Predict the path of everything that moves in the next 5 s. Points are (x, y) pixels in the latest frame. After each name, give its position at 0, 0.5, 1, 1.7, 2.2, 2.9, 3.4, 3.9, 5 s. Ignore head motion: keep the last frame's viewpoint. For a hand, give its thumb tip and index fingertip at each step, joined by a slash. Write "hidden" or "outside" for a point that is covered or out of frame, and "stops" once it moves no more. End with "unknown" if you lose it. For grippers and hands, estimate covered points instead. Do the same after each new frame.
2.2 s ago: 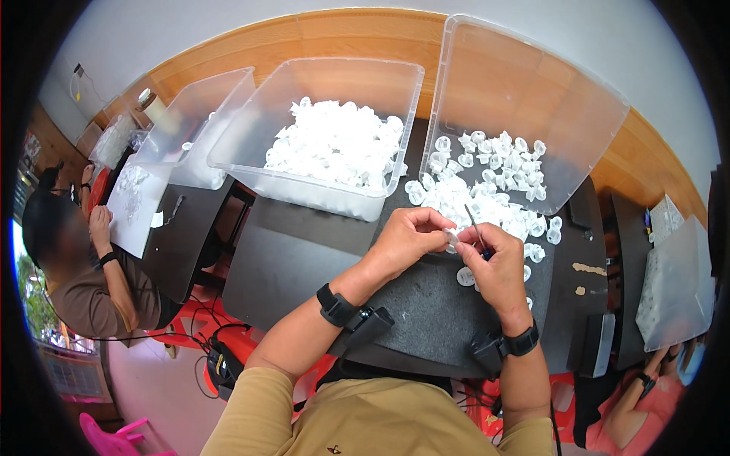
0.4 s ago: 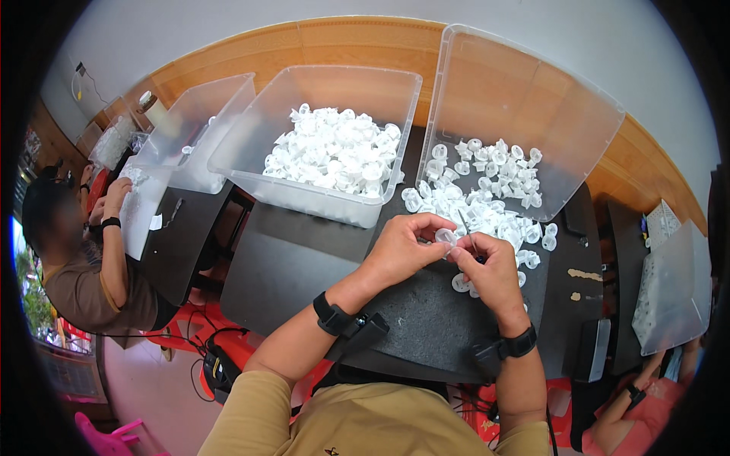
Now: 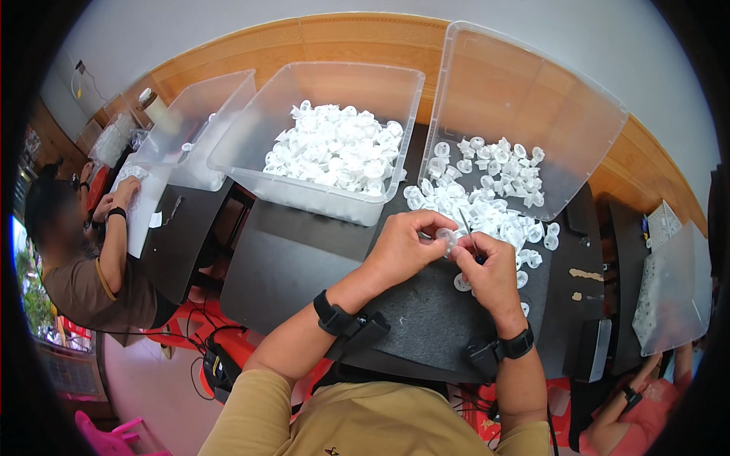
small translucent white plastic part: (446, 239) (446, 240) (452, 237) (436, 220) (439, 223) (440, 225) (441, 231) (441, 230) (437, 220)
thin metal tool with dark handle: (471, 237) (470, 235) (483, 227) (453, 224) (452, 231) (453, 231) (454, 238) (458, 241) (448, 230)
left hand: (446, 241)/(451, 228) (445, 240)/(451, 227) (451, 250)/(459, 224) (437, 230)/(441, 211) (438, 232)/(441, 213) (438, 233)/(441, 214) (440, 242)/(444, 221) (439, 242)/(444, 222) (435, 232)/(439, 208)
right hand: (455, 251)/(455, 251) (454, 247)/(451, 250) (463, 241)/(460, 244) (470, 246)/(458, 224) (464, 248)/(454, 229) (464, 247)/(455, 230) (467, 249)/(457, 235) (471, 255)/(465, 242) (463, 250)/(452, 228)

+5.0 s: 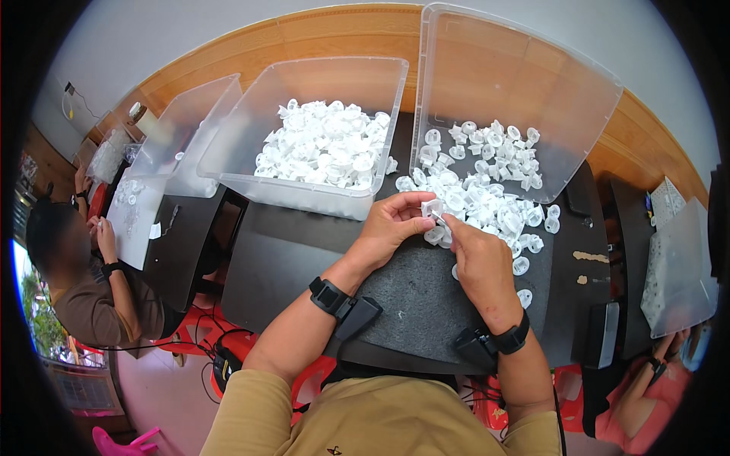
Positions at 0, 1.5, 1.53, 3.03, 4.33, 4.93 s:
small translucent white plastic part: (432, 210) (438, 212) (440, 212) (451, 220) stops
thin metal tool with dark handle: (444, 219) (450, 231) (452, 230) (486, 231) (502, 211) (481, 218)
left hand: (431, 223)/(434, 197) (435, 226)/(439, 201) (436, 224)/(438, 197) (449, 221)/(454, 207) (450, 228)/(451, 211) (445, 229)/(448, 211)
right hand: (460, 239)/(448, 217) (463, 244)/(457, 232) (464, 245)/(460, 231) (462, 228)/(462, 219) (484, 214)/(483, 202) (463, 231)/(462, 216)

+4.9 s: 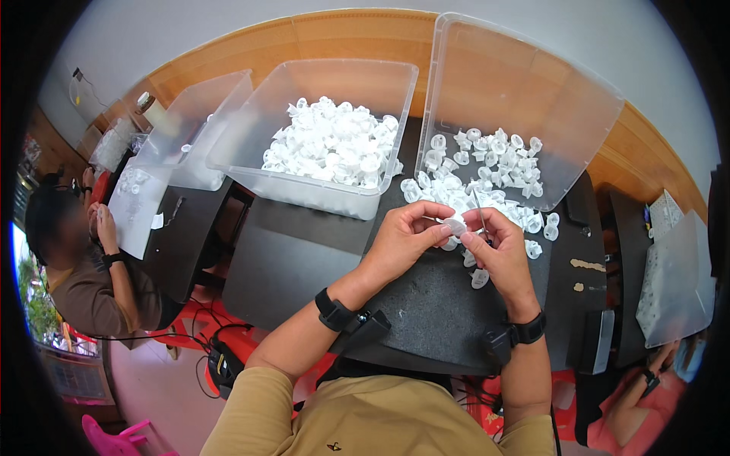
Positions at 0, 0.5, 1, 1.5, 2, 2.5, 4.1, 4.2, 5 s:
right hand: (465, 234)/(464, 219) (462, 233)/(462, 223) (455, 247)/(457, 226) (451, 242)/(453, 220) (463, 237)/(462, 221) (460, 241)/(461, 228) (457, 241)/(457, 231) (457, 239)/(457, 230) (451, 234)/(454, 229)

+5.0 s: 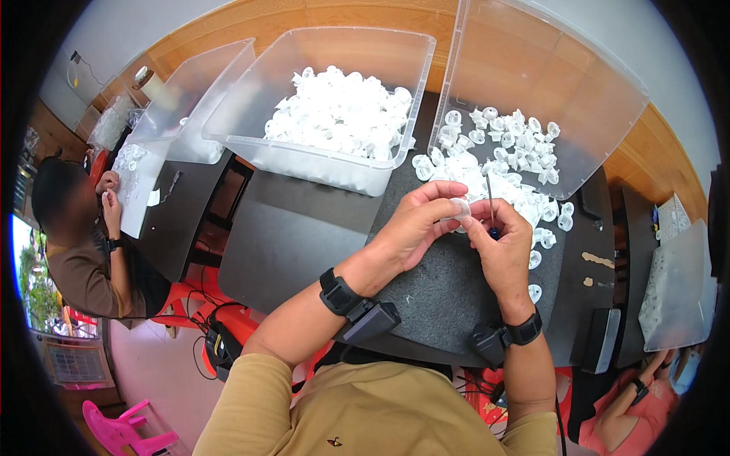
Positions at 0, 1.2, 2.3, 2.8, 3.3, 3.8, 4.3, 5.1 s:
small translucent white plastic part: (460, 209) (465, 209) (457, 211) (456, 212) (455, 215) (453, 216) (471, 206) (445, 192)
thin metal tool with dark handle: (490, 206) (495, 203) (484, 209) (486, 208) (483, 210) (480, 210) (504, 201) (469, 193)
left hand: (459, 205)/(462, 191) (463, 211)/(463, 192) (458, 218)/(466, 200) (458, 215)/(465, 197) (455, 218)/(462, 200) (454, 217)/(460, 202) (469, 219)/(475, 194) (443, 197)/(444, 182)
right hand: (465, 217)/(469, 212) (474, 221)/(474, 220) (465, 226)/(463, 224) (464, 224)/(462, 225) (462, 226)/(461, 226) (460, 227)/(459, 226) (480, 213)/(476, 214) (487, 221)/(476, 193)

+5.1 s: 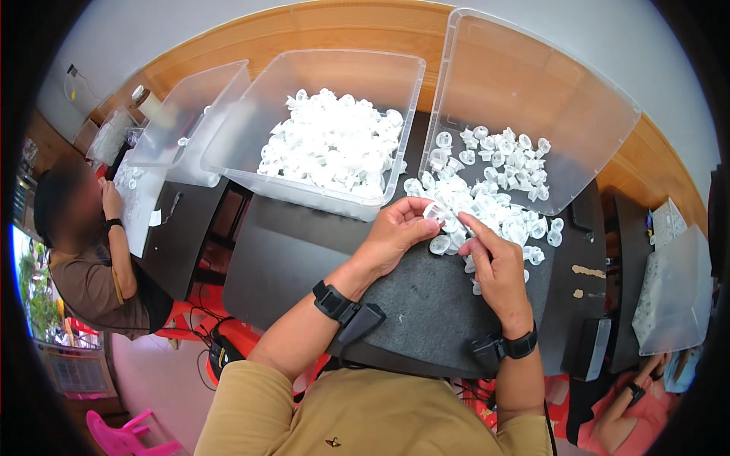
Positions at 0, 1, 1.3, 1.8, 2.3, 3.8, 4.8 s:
small translucent white plastic part: (436, 214) (439, 220) (438, 222) (439, 222) (440, 231) (439, 215) (436, 217)
thin metal tool with dark handle: (459, 217) (452, 224) (450, 224) (450, 226) (449, 230) (452, 222) hidden
left hand: (434, 220)/(435, 204) (437, 228)/(439, 211) (437, 229)/(440, 211) (437, 232)/(439, 212) (439, 243)/(443, 221) (436, 228)/(438, 203) (436, 233)/(438, 206)
right hand: (476, 242)/(465, 216) (465, 246)/(456, 224) (465, 246)/(456, 224) (464, 247)/(455, 225) (469, 253)/(457, 228) (472, 248)/(461, 218) unknown

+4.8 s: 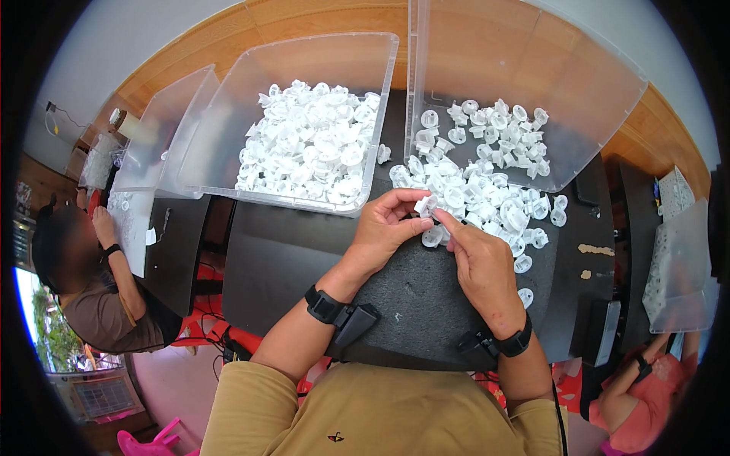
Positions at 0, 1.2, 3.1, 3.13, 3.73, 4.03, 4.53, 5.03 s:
small translucent white plastic part: (427, 206) (427, 205) (433, 207) (433, 207) (435, 211) (434, 213) (435, 209) (438, 216)
left hand: (428, 224)/(428, 194) (428, 221)/(427, 193) (427, 214)/(432, 190) (427, 214)/(432, 191) (429, 220)/(434, 196) (429, 223)/(435, 199) (431, 225)/(434, 196) (434, 228)/(438, 205)

